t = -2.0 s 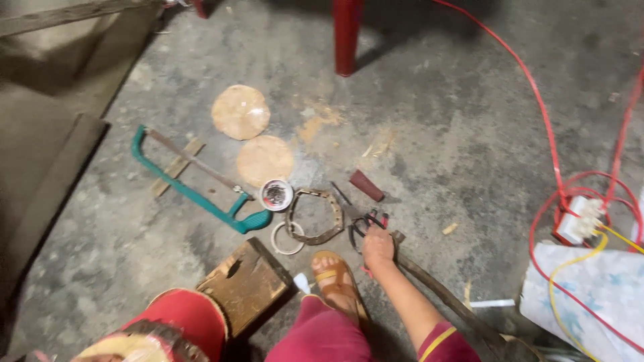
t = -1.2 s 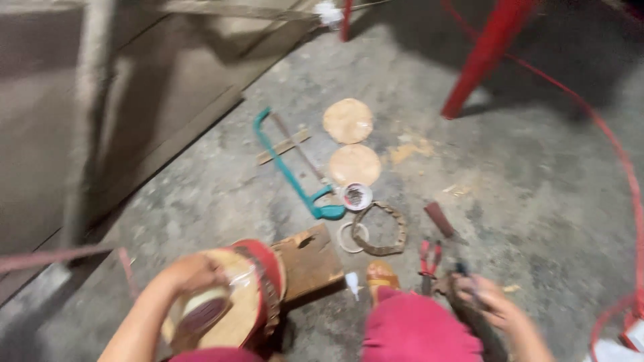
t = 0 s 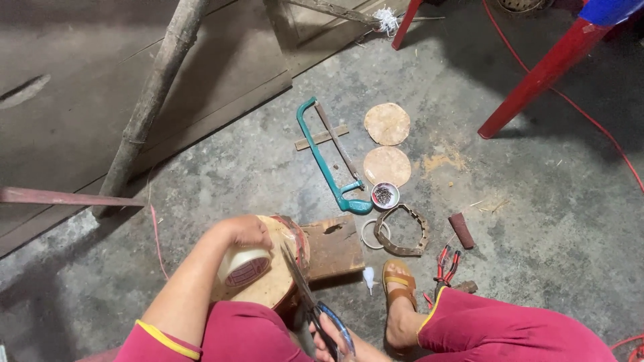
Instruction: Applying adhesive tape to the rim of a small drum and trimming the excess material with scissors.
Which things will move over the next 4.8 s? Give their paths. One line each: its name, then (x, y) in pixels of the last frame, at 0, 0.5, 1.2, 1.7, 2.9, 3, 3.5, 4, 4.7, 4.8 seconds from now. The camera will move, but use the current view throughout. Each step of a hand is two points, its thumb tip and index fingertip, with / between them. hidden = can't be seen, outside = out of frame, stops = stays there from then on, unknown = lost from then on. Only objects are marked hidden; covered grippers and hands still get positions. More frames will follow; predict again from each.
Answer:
black-handled scissors: (312, 304) (307, 308) (301, 297) (299, 301) (295, 294) (296, 294) (294, 310) (404, 236) (398, 258) (398, 261)
roll of clear tape: (245, 266) (245, 266) (245, 266) (245, 267) (242, 269) (243, 267) (222, 276) (148, 356) outside outside
small red drum with hide top: (268, 269) (267, 269) (268, 267) (267, 268) (263, 267) (263, 267) (256, 261) stops
left hand: (273, 250)/(265, 249) (272, 249)/(266, 249) (270, 248)/(266, 248) (268, 253)/(264, 249) (267, 255)/(261, 248) (266, 255)/(261, 248) (246, 256)/(245, 254) (151, 345)/(122, 330) (226, 360)/(209, 353) outside/(213, 353)
right hand: (324, 313)/(311, 331) (314, 318)/(303, 334) (300, 305)/(296, 318) (310, 313)/(295, 325) (300, 303)/(292, 316) (299, 304)/(295, 317) (306, 315)/(293, 339) (399, 246)/(414, 250) (376, 234)/(375, 224) (371, 233)/(368, 223)

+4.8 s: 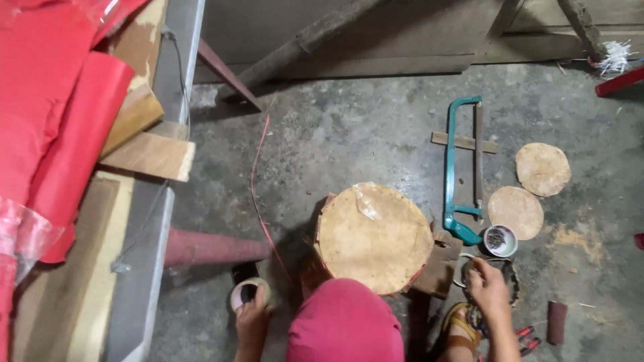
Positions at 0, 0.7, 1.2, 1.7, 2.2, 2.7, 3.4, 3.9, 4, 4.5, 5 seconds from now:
black-handled scissors: (477, 314) (488, 304) stops
small red drum with hide top: (373, 238) (367, 242) (365, 240) (364, 245) (363, 245) (354, 243) (348, 245) (356, 246) (353, 246) (345, 241) (360, 241)
perforated brown leather strip: (425, 275) (422, 282) (430, 292) (424, 292) (429, 291) (419, 291) (407, 272) (408, 270) (401, 269) (409, 277) (405, 293)
left hand: (273, 305)/(261, 285) (397, 281)/(388, 279) (415, 255)/(411, 265) (412, 246)/(412, 262) (413, 252)/(410, 265) (395, 250)/(378, 264) (424, 292)/(416, 250) (407, 289)/(399, 247) (406, 290)/(399, 248) (403, 291)/(397, 247) (435, 276)/(434, 257)
right hand: (472, 273)/(472, 261) (423, 237)/(413, 232) (428, 238)/(413, 215) (418, 235)/(400, 218) (426, 234)/(402, 219) (414, 236)/(398, 219) (402, 236)/(391, 219) (439, 228)/(424, 209) (429, 224)/(413, 204) (409, 228)/(404, 214) (394, 248)/(396, 253)

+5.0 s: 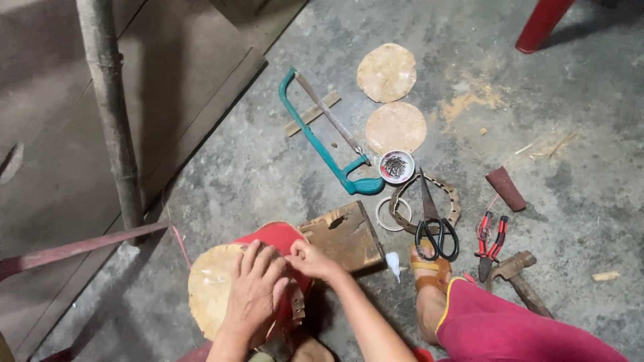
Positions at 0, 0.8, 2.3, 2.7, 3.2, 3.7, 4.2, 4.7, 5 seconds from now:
small red drum with hide top: (241, 284) (244, 287) (227, 300) (232, 295) (238, 289) (234, 291) stops
perforated brown leather strip: (296, 300) (296, 316) outside (223, 358) (228, 342) (215, 348) (241, 346) (241, 344) (247, 340)
left hand: (288, 277)/(283, 258) (271, 340)/(278, 327) (226, 354)/(220, 352) (205, 336)/(218, 329) (204, 311)/(227, 303) (200, 294)/(198, 280) (209, 289)/(211, 282) (202, 288)/(208, 282) (206, 285)/(215, 282)
right hand: (291, 255)/(295, 259) (296, 265)/(300, 245) (249, 283)/(242, 249) (251, 281)/(244, 245) (254, 278)/(247, 244) (259, 279)/(254, 240) (248, 287)/(244, 246) (248, 284)/(239, 245) (245, 287)/(238, 246)

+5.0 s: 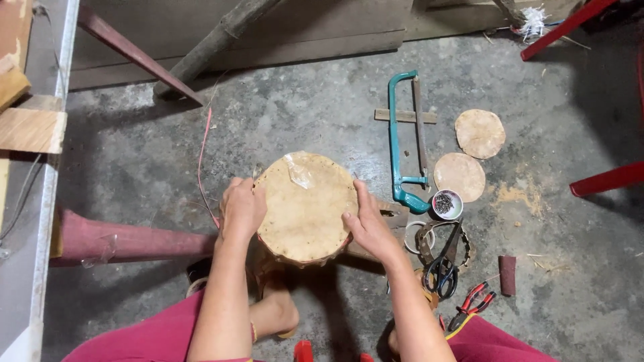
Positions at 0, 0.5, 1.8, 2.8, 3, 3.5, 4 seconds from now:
perforated brown leather strip: (284, 260) (288, 263) (350, 264) (366, 246) (366, 244) (350, 259) hidden
left hand: (256, 188)/(256, 190) (250, 185)/(253, 193) (327, 262)/(323, 251) (331, 252)/(328, 245) (331, 256)/(328, 243) (323, 279)/(317, 256) outside
right hand: (342, 214)/(351, 176) (345, 219)/(354, 182) (340, 252)/(341, 240) (364, 235)/(361, 231) (350, 242)/(357, 235) (357, 242)/(361, 245) (398, 231)/(396, 225)

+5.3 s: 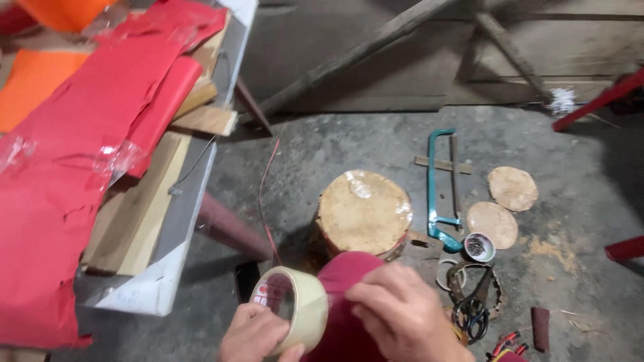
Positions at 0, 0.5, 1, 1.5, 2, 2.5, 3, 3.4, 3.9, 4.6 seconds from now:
roll of clear tape: (290, 310) (318, 309) (310, 302) (286, 294) (389, 350) (417, 341) (421, 330) (410, 318) (414, 318) (383, 324)
left hand: (299, 340)/(284, 345) (331, 332)/(322, 349) (316, 341)/(306, 335) (320, 324)/(304, 303) (401, 336)/(398, 334) (428, 332)/(427, 333) (428, 328)/(425, 324) (418, 311)/(415, 306) (419, 311)/(416, 306) (393, 313)/(389, 310)
right hand: (356, 305)/(352, 292) (372, 334)/(365, 325) (401, 321)/(394, 332) (405, 346)/(398, 345) (483, 331)/(480, 332) (491, 352)/(485, 334) (447, 321)/(446, 305) (440, 314)/(447, 318) (444, 311)/(444, 323) (425, 304)/(432, 319)

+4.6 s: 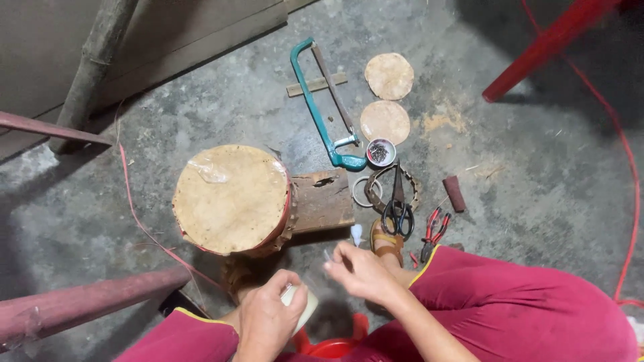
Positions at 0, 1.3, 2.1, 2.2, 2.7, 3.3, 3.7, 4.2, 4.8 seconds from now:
roll of clear tape: (298, 305) hidden hidden hidden hidden hidden (239, 210) (255, 204) hidden
perforated brown leather strip: (287, 226) (287, 228) (271, 247) (271, 245) (280, 231) (283, 217) (286, 209) (287, 206) (279, 215)
left hand: (302, 289)/(299, 286) (253, 284)/(240, 279) (245, 286)/(236, 275) (241, 279)/(234, 272) (283, 257)/(254, 245) (270, 230)/(264, 229) (265, 236)/(263, 231) (283, 218)/(283, 222) (282, 229)/(279, 231)
right hand: (331, 258)/(344, 268) (279, 262)/(277, 270) (278, 264)/(278, 274) (275, 262)/(273, 270) (268, 255)/(269, 260) (277, 258)/(275, 266) (292, 243)/(289, 251) (292, 233)/(283, 232) (278, 238)/(284, 245)

